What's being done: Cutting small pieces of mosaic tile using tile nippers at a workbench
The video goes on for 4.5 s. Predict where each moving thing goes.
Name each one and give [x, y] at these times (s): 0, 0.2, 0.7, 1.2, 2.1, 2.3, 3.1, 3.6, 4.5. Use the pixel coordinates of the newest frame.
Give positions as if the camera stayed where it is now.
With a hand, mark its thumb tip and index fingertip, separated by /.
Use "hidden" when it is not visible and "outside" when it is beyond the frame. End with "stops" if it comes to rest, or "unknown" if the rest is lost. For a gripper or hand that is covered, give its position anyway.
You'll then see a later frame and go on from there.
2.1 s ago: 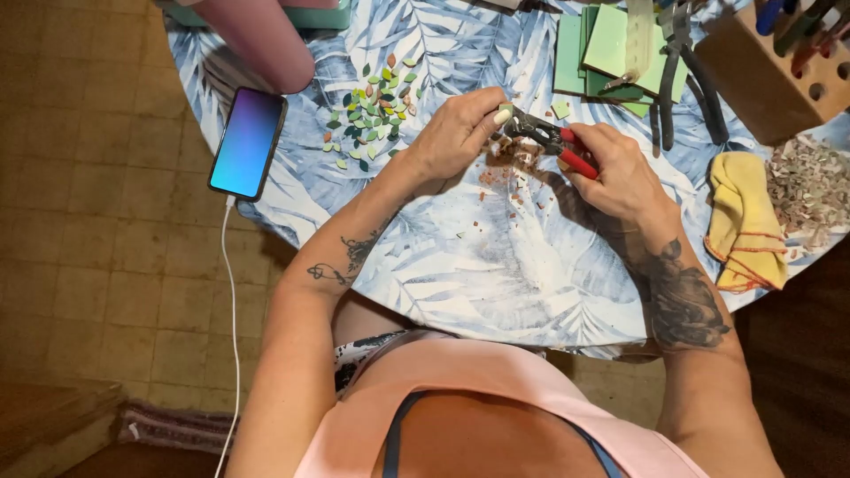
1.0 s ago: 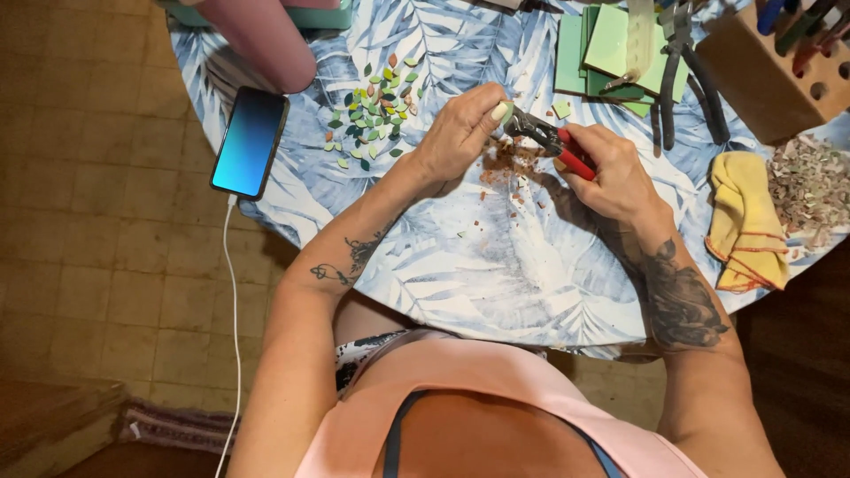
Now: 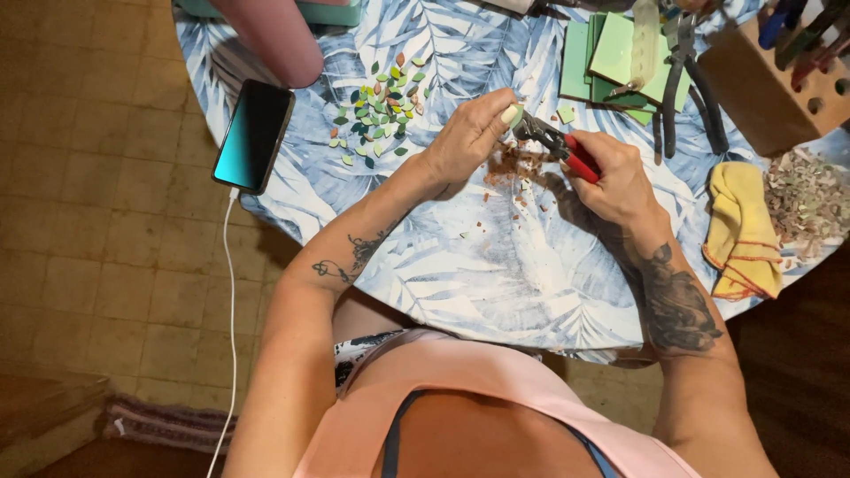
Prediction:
small green tile piece: [517, 113] [515, 116] [514, 119] [516, 115] [516, 117] [513, 122] [514, 130] [521, 127] [526, 120]

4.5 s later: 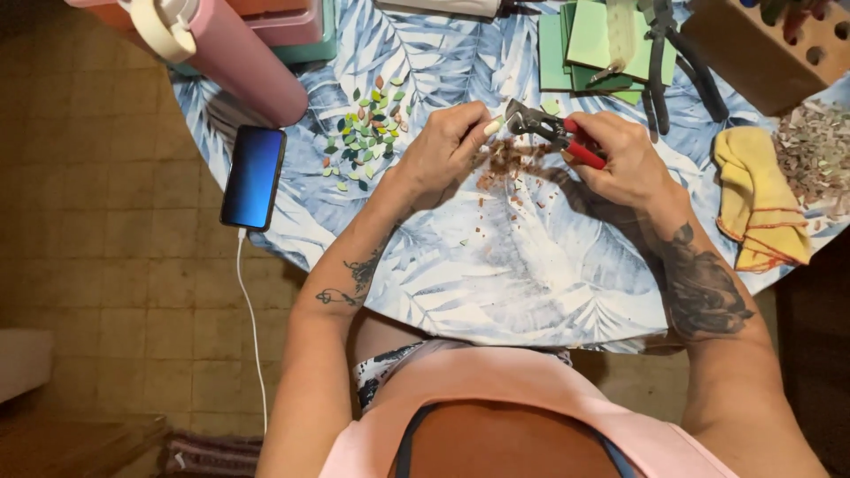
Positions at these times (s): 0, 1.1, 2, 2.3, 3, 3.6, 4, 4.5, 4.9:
red-handled tile nippers: [556, 131] [532, 166] [544, 142] stops
left hand: [490, 122]/[483, 137] [467, 154]/[457, 153] [485, 125]/[487, 139] [490, 128]/[488, 140] [490, 131]/[492, 141] [482, 122]/[484, 138] stops
right hand: [570, 162]/[568, 123] [560, 189]/[540, 146] [568, 178]/[558, 134] [567, 170]/[560, 133] [566, 161]/[565, 146] [555, 168]/[550, 130] [556, 171]/[551, 130] [559, 171]/[551, 131] [564, 172]/[556, 129]

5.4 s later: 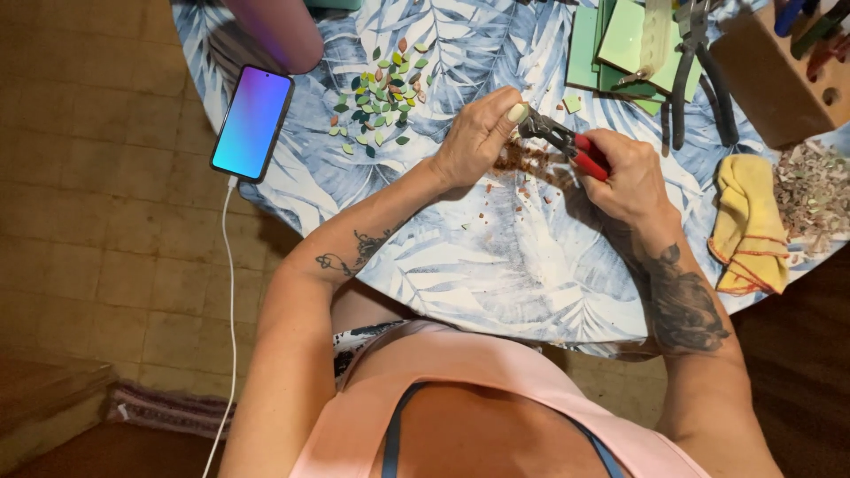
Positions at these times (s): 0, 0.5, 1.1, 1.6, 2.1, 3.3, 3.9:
right hand: [584, 164]/[579, 147] [579, 172]/[576, 125] [581, 170]/[580, 132] [588, 170]/[579, 134] [574, 168]/[576, 128] [575, 166]/[578, 130] [572, 180]/[575, 130]

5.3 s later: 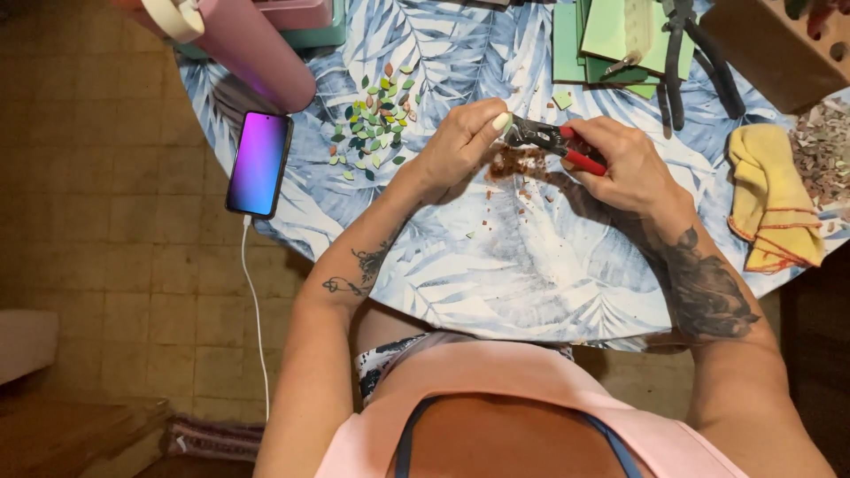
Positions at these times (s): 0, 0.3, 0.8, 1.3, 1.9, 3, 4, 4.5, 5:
small green tile piece: [507, 121] [504, 128] [504, 132] [515, 122] [512, 120] [511, 116] [503, 129] [502, 140] [516, 121]
left hand: [499, 119]/[506, 134] [497, 127]/[501, 140] [497, 132]/[506, 141] [501, 122]/[500, 136] [505, 121]/[501, 138] [502, 120]/[500, 137] [491, 128]/[494, 139] [493, 140]/[500, 144] [502, 122]/[505, 135]

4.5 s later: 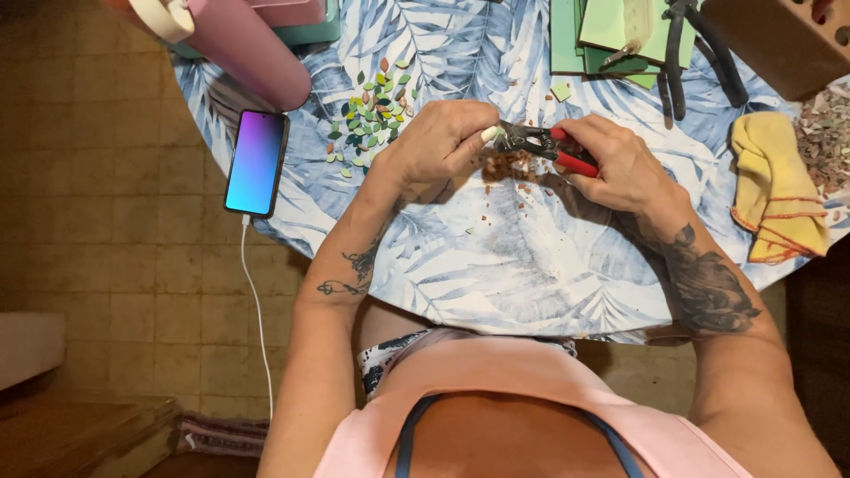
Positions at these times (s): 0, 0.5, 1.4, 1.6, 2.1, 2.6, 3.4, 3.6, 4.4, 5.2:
red-handled tile nippers: [545, 143] [555, 131] [559, 132] [561, 133] [557, 130] [554, 135] [553, 132] [551, 131] [558, 135] [576, 108]
small green tile piece: [498, 133] [511, 113] [513, 116] [512, 114] [506, 117] [505, 124] [504, 108] [504, 107] [502, 110] [510, 104]
left hand: [488, 133]/[496, 137] [497, 115]/[501, 128] [504, 117]/[497, 134] [501, 116]/[500, 133] [490, 118]/[497, 126] [490, 123]/[503, 127] [491, 110]/[507, 112] [488, 113]/[503, 109] [491, 112]/[497, 125] [513, 124]/[517, 131]
right hand: [567, 176]/[557, 129] [574, 167]/[568, 122] [577, 167]/[571, 124] [579, 156]/[574, 137] [574, 162]/[568, 119] [572, 167]/[561, 124] [569, 161]/[559, 121] [566, 162]/[559, 119] [574, 159]/[569, 136] [572, 143]/[575, 106]

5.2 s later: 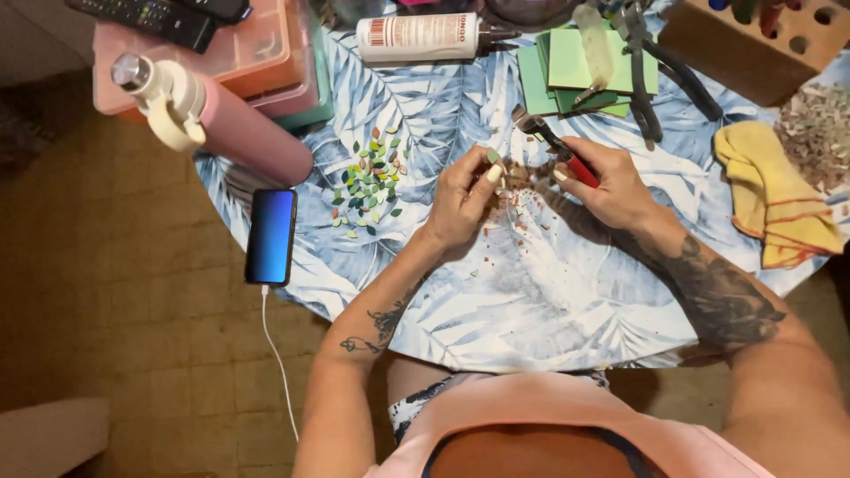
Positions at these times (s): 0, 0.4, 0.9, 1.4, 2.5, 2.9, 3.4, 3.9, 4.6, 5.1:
red-handled tile nippers: [558, 147] [560, 150] [546, 169] [539, 174] stops
left hand: [497, 173]/[504, 178] [508, 181]/[517, 183] [473, 160]/[481, 183] [476, 160]/[479, 184] [483, 166]/[484, 177] [478, 165]/[487, 184] [479, 161]/[483, 180] [471, 163]/[481, 182] [471, 164]/[484, 184] [478, 160]/[483, 181]
right hand: [560, 179]/[556, 146] [559, 184]/[554, 151] [563, 199]/[554, 161] [560, 207]/[548, 163] [562, 208]/[550, 167] [567, 204]/[558, 179] [561, 206]/[550, 165] [550, 208]/[544, 168] [557, 206]/[551, 182] [558, 207]/[545, 164]

